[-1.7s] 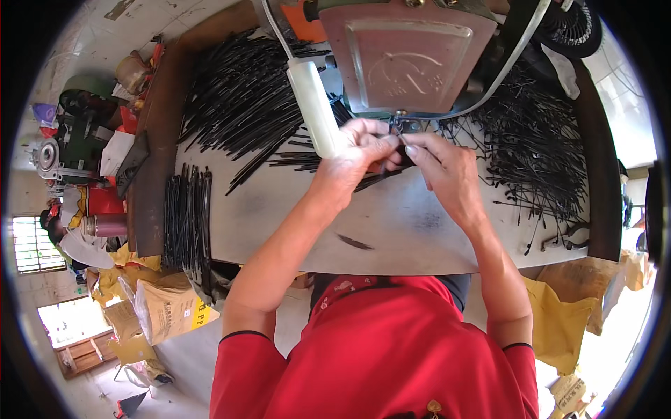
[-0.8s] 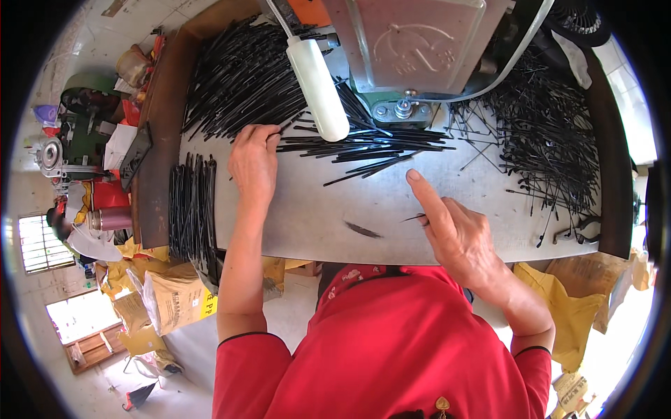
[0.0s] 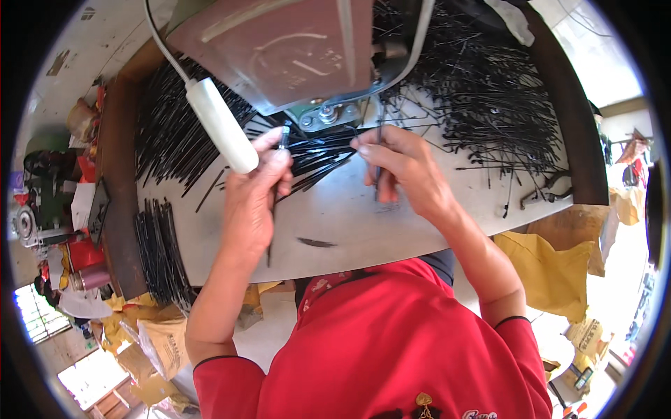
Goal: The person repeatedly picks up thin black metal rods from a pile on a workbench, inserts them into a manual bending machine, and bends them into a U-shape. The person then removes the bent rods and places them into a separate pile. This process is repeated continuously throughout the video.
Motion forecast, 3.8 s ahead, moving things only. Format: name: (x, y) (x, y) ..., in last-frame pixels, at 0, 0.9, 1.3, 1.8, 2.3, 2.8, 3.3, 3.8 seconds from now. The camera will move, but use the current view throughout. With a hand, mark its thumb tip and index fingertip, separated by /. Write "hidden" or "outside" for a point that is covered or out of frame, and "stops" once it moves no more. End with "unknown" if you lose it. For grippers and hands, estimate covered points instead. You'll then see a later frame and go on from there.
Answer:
short black metal strut: (379, 162) (351, 143) stops
long black channel rib: (276, 197) (317, 180) (321, 179) stops
left hand: (286, 157)/(280, 133) (320, 131)/(318, 113) stops
right hand: (369, 147)/(360, 148) (343, 130)/(337, 131) (343, 132)/(334, 132) (344, 131)/(335, 131) stops

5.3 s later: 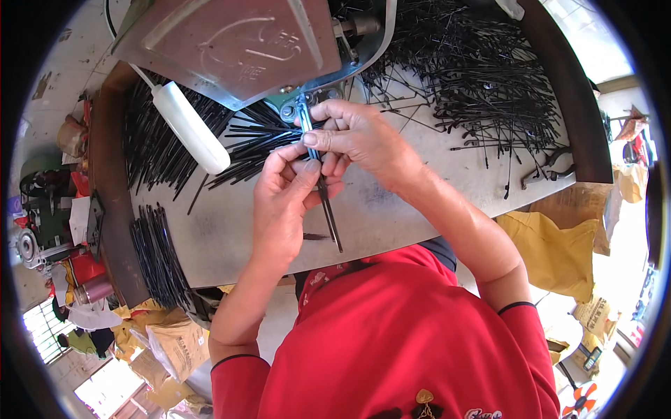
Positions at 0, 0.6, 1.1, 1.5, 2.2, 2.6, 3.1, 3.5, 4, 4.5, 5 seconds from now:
short black metal strut: (315, 147) (338, 139) (350, 98) (340, 96) (341, 88) (246, 151) hidden hidden hidden (305, 180) (305, 181)
long black channel rib: (322, 183) (315, 178) (276, 135) (273, 114) (280, 104) (251, 155) (235, 188) (247, 188) (296, 193) (295, 169) (295, 170)
thin black tipped rod: hidden hidden hidden hidden hidden (522, 146) (522, 146) (509, 174) (444, 179) (360, 187) (350, 199)
left hand: (314, 162)/(310, 145) (320, 176)/(316, 154) (274, 147)/(265, 130) (267, 115)/(254, 117) (265, 105)/(254, 97) (211, 120)/(224, 115) (208, 133)/(218, 122) (220, 135)/(231, 125) (285, 128)/(284, 120) (303, 112)/(300, 103) (295, 116)/(293, 104)
right hand: (306, 133)/(306, 126) (341, 136)/(335, 127) (370, 88)/(357, 90) (364, 88)/(355, 92) (361, 69)/(351, 74) (449, 135)/(451, 130) (539, 179)/(541, 173) (505, 206)/(498, 191) (322, 180)/(336, 170) (322, 109)/(321, 118) (314, 109)/(312, 117)

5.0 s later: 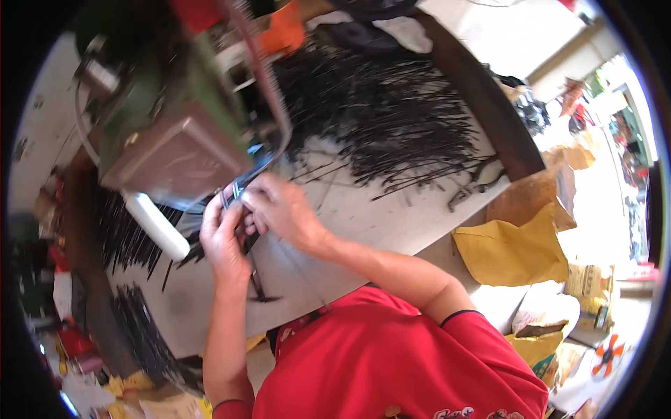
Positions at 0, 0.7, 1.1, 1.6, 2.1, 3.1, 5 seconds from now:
short black metal strut: (253, 253) (254, 255) (254, 256) (258, 256) (253, 257) (284, 252) hidden
long black channel rib: (246, 244) (245, 245) (246, 245) (248, 246) (245, 246) (268, 249) (166, 324)
thin black tipped rod: (294, 262) (298, 251) (298, 249) (299, 246) (317, 233) (310, 239) hidden
left hand: (236, 200)/(233, 189) (241, 200)/(238, 188) (240, 200)/(239, 188) (240, 201)/(238, 187) (240, 199)/(239, 187) (251, 204)/(238, 213) (260, 236)/(256, 232)
right hand: (249, 193)/(249, 199) (255, 190)/(253, 196) (253, 189)/(252, 195) (253, 188)/(251, 194) (250, 186)/(252, 189) (261, 194)/(255, 201) (335, 204)/(328, 200)

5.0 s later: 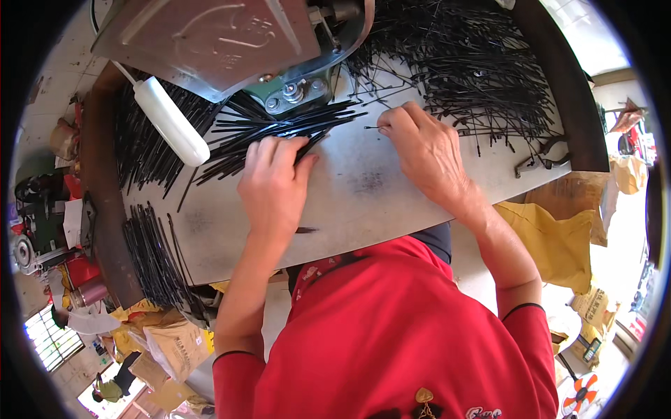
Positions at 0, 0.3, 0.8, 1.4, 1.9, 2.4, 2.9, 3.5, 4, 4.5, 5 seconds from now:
short black metal strut: (304, 151) (300, 149) (264, 155) (253, 157) (278, 110) (285, 112) (285, 113) (283, 108) (304, 142) (356, 165) (344, 161)
fine black hooked wire: (375, 128) (374, 122) (343, 129) (362, 112) (307, 102) (305, 96) (303, 96) (309, 111) (315, 124) (370, 145) (323, 147)
left hand: (304, 155)/(300, 149) (303, 150)/(297, 146) (255, 142)/(256, 137) (237, 153)/(250, 141) (280, 110)/(281, 94) (280, 114)/(284, 93) (281, 113)/(286, 93) (281, 116)/(285, 94) (293, 118)/(298, 116) (216, 120)/(215, 117) (198, 112)/(197, 94)
right hand: (399, 133)/(393, 126) (386, 135)/(381, 125) (348, 130)/(352, 134) (369, 127)/(359, 119) (323, 112)/(317, 99) (327, 119)/(323, 101) (324, 121)/(318, 101) (324, 119)/(320, 105) (331, 130)/(321, 116) (369, 161)/(368, 155) (333, 155)/(341, 162)

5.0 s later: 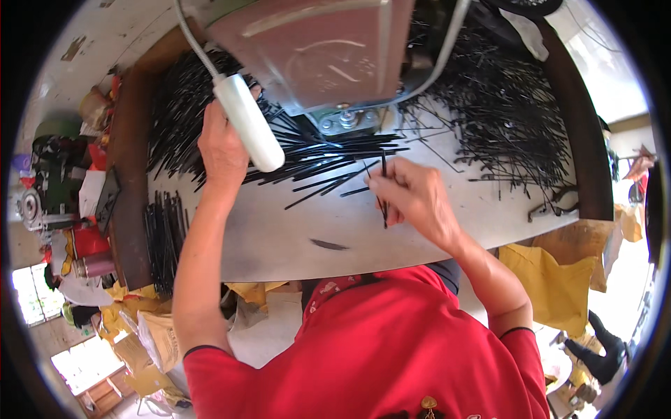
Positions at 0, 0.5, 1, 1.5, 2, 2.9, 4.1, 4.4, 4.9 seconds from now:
short black metal strut: (385, 189) (368, 151) (365, 150) (364, 148) (361, 148) (362, 146) (344, 150) (357, 150) (358, 162)
long black channel rib: hidden (331, 184) (332, 184) (337, 185) (336, 183) (338, 180) (330, 202) (324, 197) (333, 195)
left hand: (250, 116)/(252, 98) (335, 136)/(331, 119) (339, 136)/(338, 118) (341, 135)/(340, 117) (340, 135)/(339, 116) (341, 133)/(339, 114) (331, 187)/(330, 165) (322, 186)/(322, 162) (334, 189)/(332, 165)
right hand: (377, 182)/(381, 189) (365, 137)/(357, 134) (362, 134)/(354, 130) (360, 139)/(357, 133) (359, 138)/(356, 133) (360, 137)/(356, 133) (341, 155)/(345, 143) (351, 159)/(353, 141) (353, 158)/(355, 147)

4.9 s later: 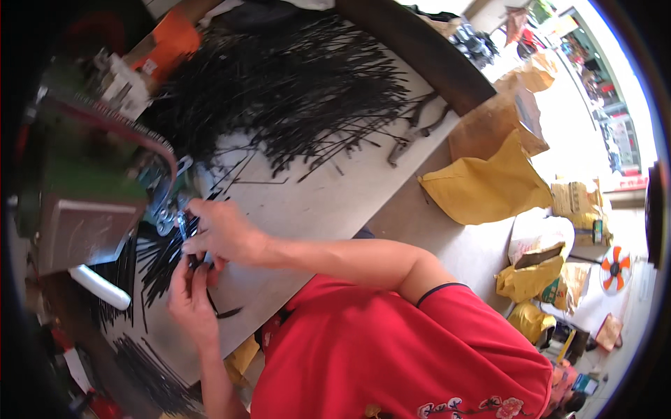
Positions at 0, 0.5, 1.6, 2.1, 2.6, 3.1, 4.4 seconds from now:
short black metal strut: (197, 239) (190, 189) (194, 187) (181, 193) (181, 282) (205, 274) (203, 272)
long black channel rib: (201, 274) (158, 234) (155, 228) (152, 217) (184, 285) (192, 268) (193, 269)
thin black tipped rod: hidden hidden hidden hidden hidden (200, 233) (244, 242)
left hand: (201, 267)/(190, 248) (154, 239)/(148, 241) (152, 226)/(152, 228) (140, 232)/(139, 224) (135, 243)/(143, 235) (167, 221)/(168, 214) (167, 214)/(170, 214)
right hand: (189, 241)/(190, 227) (201, 172)/(198, 180) (201, 170)/(197, 179) (195, 171)/(195, 178) (327, 116)/(319, 112) (198, 238)/(197, 232) (176, 207)/(183, 215)

